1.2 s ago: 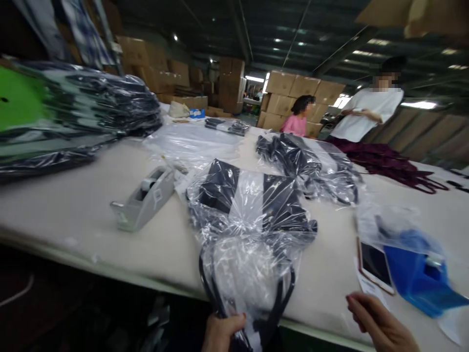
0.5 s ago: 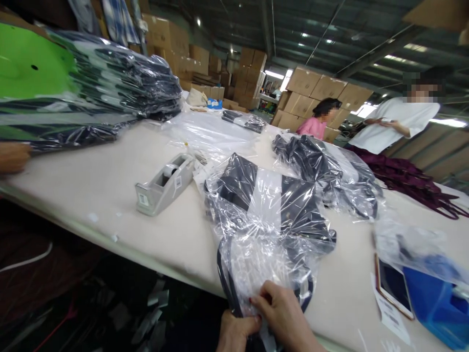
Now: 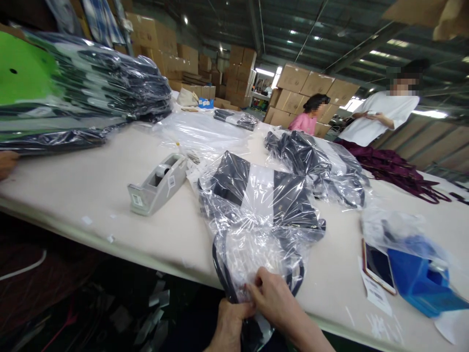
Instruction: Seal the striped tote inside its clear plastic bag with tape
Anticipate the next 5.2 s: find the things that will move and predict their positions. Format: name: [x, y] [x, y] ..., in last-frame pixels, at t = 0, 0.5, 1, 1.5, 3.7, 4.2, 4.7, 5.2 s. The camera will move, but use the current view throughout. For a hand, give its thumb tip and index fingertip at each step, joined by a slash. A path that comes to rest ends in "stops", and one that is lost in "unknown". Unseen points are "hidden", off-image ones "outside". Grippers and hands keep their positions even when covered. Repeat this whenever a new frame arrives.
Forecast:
right hand: [252, 283]/[254, 287] [258, 282]/[268, 282] outside/[267, 346] [268, 351]/[255, 349] outside unknown

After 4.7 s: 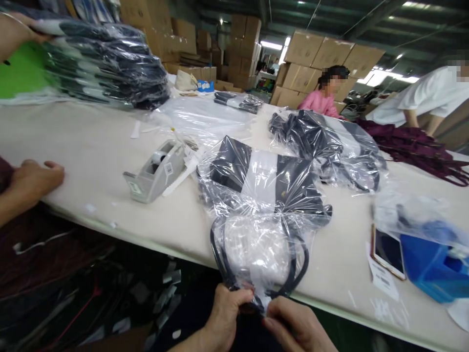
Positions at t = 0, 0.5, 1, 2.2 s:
right hand: [262, 321]/[265, 336] [256, 289]/[258, 296] [253, 287]/[256, 291] [253, 283]/[255, 289]

